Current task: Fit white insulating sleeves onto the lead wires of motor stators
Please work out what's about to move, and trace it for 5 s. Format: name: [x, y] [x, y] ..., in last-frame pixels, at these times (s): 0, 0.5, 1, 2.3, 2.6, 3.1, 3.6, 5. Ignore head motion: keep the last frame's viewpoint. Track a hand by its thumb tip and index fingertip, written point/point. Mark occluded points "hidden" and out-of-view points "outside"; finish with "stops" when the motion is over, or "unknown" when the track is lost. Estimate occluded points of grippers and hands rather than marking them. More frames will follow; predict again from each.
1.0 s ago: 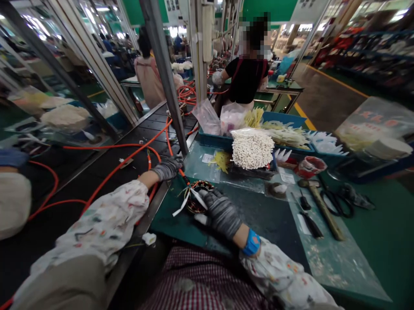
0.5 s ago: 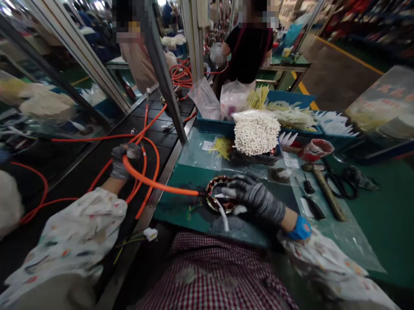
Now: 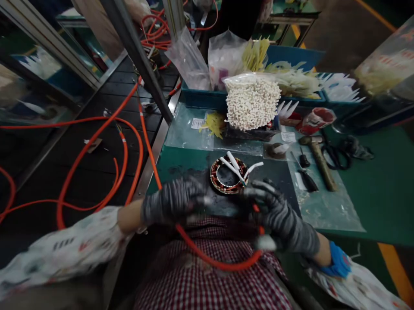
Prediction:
motor stator with orange cable: [228, 175] [219, 177] [211, 182] [206, 177] [207, 178] [209, 179] [205, 179] [210, 183]
left hand: [206, 217]/[208, 204] [218, 191]/[222, 183] [225, 185]/[228, 172] [237, 195]/[234, 190] [238, 193]/[234, 190] [224, 180]/[227, 178] [202, 135]/[197, 121] [215, 181]/[225, 176]
right hand: [245, 221]/[243, 213] [233, 185]/[231, 174] [247, 190]/[243, 182] [250, 210]/[236, 200] [252, 209]/[247, 205] [240, 178]/[236, 173] [232, 187]/[227, 181] [235, 173]/[232, 170]

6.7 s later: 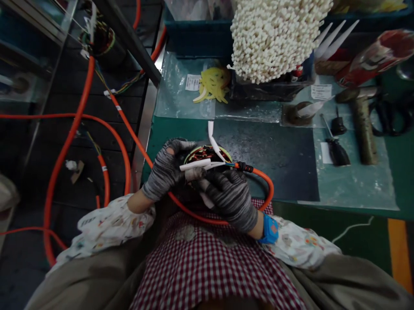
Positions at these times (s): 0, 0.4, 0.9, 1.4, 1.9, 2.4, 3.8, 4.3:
motor stator with orange cable: [207, 165] [207, 165] [209, 166] [209, 167] [207, 165] [222, 168] [229, 158] [236, 162]
curved yellow insulating strip: [207, 147] [207, 147] [209, 149] [209, 151] [208, 148] [221, 154] [226, 141] [236, 146]
left hand: [205, 170]/[195, 147] [204, 181]/[195, 147] [200, 191]/[193, 148] [203, 193]/[194, 152] [200, 189]/[191, 147] [221, 194]/[215, 152] [224, 176]/[225, 134] [229, 179]/[236, 140]
right hand: [200, 184]/[196, 181] [198, 183]/[194, 178] [209, 188]/[199, 187] [209, 185]/[200, 183] [212, 190]/[201, 186] [226, 174]/[240, 145] [245, 179]/[241, 172] [238, 180]/[236, 157]

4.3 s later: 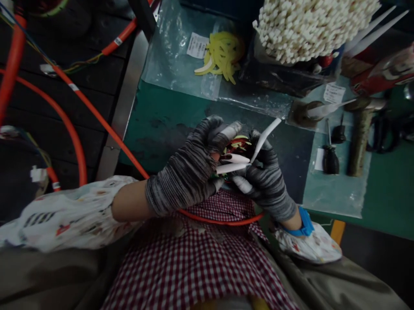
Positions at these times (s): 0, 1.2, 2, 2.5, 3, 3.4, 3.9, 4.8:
motor stator with orange cable: [234, 155] [212, 136] [214, 140] [213, 139] [211, 135] [207, 139] [211, 138] [214, 145]
thin white tie: hidden hidden [258, 170] [220, 178] [217, 164] [221, 163] [218, 156] [233, 139]
left hand: [222, 173]/[241, 129] [205, 158]/[215, 159] [213, 164]/[217, 155] [215, 164]/[214, 155] [215, 163]/[215, 156] [218, 165]/[220, 152] [219, 163]/[218, 154] [189, 155]/[200, 156]
right hand: [231, 175]/[235, 150] [275, 105]/[263, 97] [338, 136]/[351, 141] [233, 208]/[220, 196] [206, 141]/[209, 142] [218, 154]/[215, 150] [217, 167]/[214, 163] [213, 135]/[205, 121]

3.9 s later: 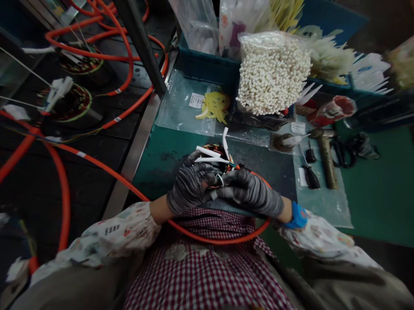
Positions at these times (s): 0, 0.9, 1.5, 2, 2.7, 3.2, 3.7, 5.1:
thin white tie: [221, 180] [230, 165] [236, 156] [236, 156] [236, 155] [236, 156] [237, 156] hidden
thin white tie: hidden hidden [237, 103] [235, 188] [226, 199] [220, 189] stops
left hand: [221, 187]/[219, 178] [194, 182]/[204, 182] [218, 185]/[215, 180] [212, 186]/[213, 179] [216, 190]/[213, 182] [221, 189]/[218, 181] [222, 191]/[218, 181] [207, 164]/[207, 145]
right hand: [221, 190]/[217, 187] [213, 162]/[205, 152] [238, 102]/[243, 100] [261, 192]/[260, 193] [238, 222]/[225, 210] [220, 169]/[215, 171] [225, 181]/[223, 182] [291, 135]/[295, 136]

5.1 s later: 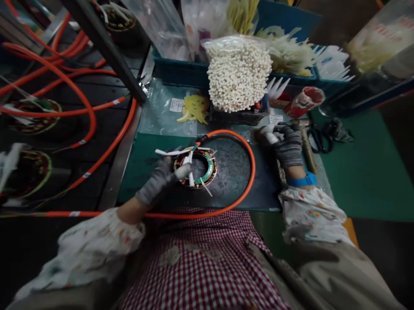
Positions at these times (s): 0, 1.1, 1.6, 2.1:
motor stator with orange cable: [197, 167] [203, 180] [218, 182] [227, 171]
thin white tie: [206, 187] [216, 211] [218, 221] [228, 208]
small glue bottle with nozzle: [269, 131] [218, 205] [238, 195] [259, 186]
left hand: [191, 165]/[190, 147] [194, 200]/[209, 191] [218, 188]/[238, 181] [246, 162]/[245, 157]
right hand: [270, 130]/[275, 130] [210, 208]/[209, 200] unknown

